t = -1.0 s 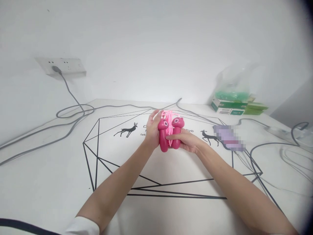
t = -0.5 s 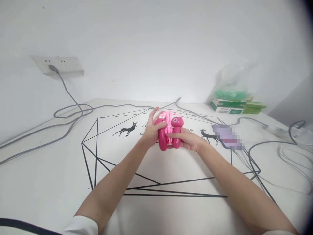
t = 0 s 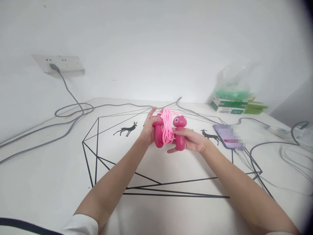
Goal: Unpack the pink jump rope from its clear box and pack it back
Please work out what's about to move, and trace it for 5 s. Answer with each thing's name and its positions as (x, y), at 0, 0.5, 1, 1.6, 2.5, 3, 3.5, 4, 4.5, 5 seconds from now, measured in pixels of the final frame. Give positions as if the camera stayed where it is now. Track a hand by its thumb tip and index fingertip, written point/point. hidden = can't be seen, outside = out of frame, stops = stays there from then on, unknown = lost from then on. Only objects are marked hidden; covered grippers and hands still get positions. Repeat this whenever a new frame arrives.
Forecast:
pink jump rope: (169, 129) (170, 129) (170, 129) (171, 128) (168, 130) (171, 129) (171, 130) (168, 125) (170, 122) (172, 123)
left hand: (160, 117)/(156, 108) (165, 118)/(161, 109) (166, 118)/(162, 110) (169, 117)/(165, 106) (159, 114)/(160, 112) (170, 125)/(166, 110) (171, 125)/(168, 116) (164, 115)/(160, 114) (166, 115)/(160, 114) (169, 118)/(163, 117)
right hand: (173, 132)/(164, 130) (172, 133)/(166, 133) (171, 135)/(166, 133) (169, 138)/(166, 132) (164, 143)/(163, 135) (172, 144)/(169, 139) (173, 143)/(169, 139) (176, 113)/(173, 122) (189, 113)/(177, 117) (190, 113)/(182, 116)

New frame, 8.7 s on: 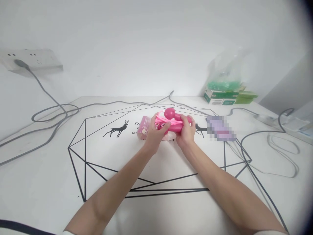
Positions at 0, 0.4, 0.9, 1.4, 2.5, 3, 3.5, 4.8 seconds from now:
pink jump rope: (170, 122) (173, 123) (182, 121) (187, 123) (190, 122) (187, 123) (181, 126) (178, 126)
right hand: (182, 114)/(189, 116) (183, 116)/(188, 116) (190, 114)/(195, 114) (193, 117)/(198, 116) (199, 115)/(205, 115) (193, 116)/(199, 116) (187, 117)/(191, 118) (182, 117)/(184, 117)

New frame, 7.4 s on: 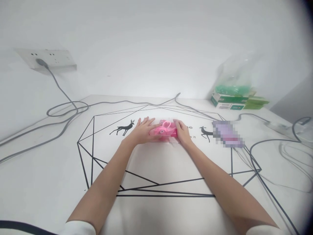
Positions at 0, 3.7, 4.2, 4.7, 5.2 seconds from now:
pink jump rope: (166, 130) hidden hidden (160, 131) (160, 131)
left hand: (162, 137)/(162, 126) (163, 140)/(165, 127) (163, 140)/(165, 127) (174, 143)/(174, 128) (175, 136)/(174, 126)

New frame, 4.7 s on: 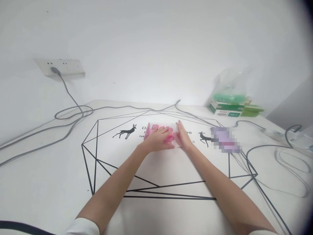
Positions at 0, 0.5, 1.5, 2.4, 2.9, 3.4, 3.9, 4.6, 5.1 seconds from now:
left hand: (174, 146)/(174, 131) (175, 140)/(174, 130) (174, 140)/(174, 136) (174, 139)/(174, 136) (174, 139)/(174, 135) (174, 139)/(175, 135) (174, 139)/(179, 133) (174, 140)/(177, 137) (174, 141)/(175, 138)

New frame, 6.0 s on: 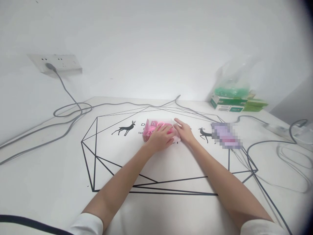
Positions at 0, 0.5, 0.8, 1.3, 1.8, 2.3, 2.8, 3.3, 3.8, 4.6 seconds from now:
left hand: (173, 138)/(174, 136) (173, 140)/(174, 137) (171, 138)/(174, 132) (157, 131)/(159, 124) (150, 125)/(152, 121) (152, 126)/(152, 125) (158, 143)/(156, 131) (158, 142)/(158, 132) (160, 141)/(159, 131) (155, 135)/(156, 129)

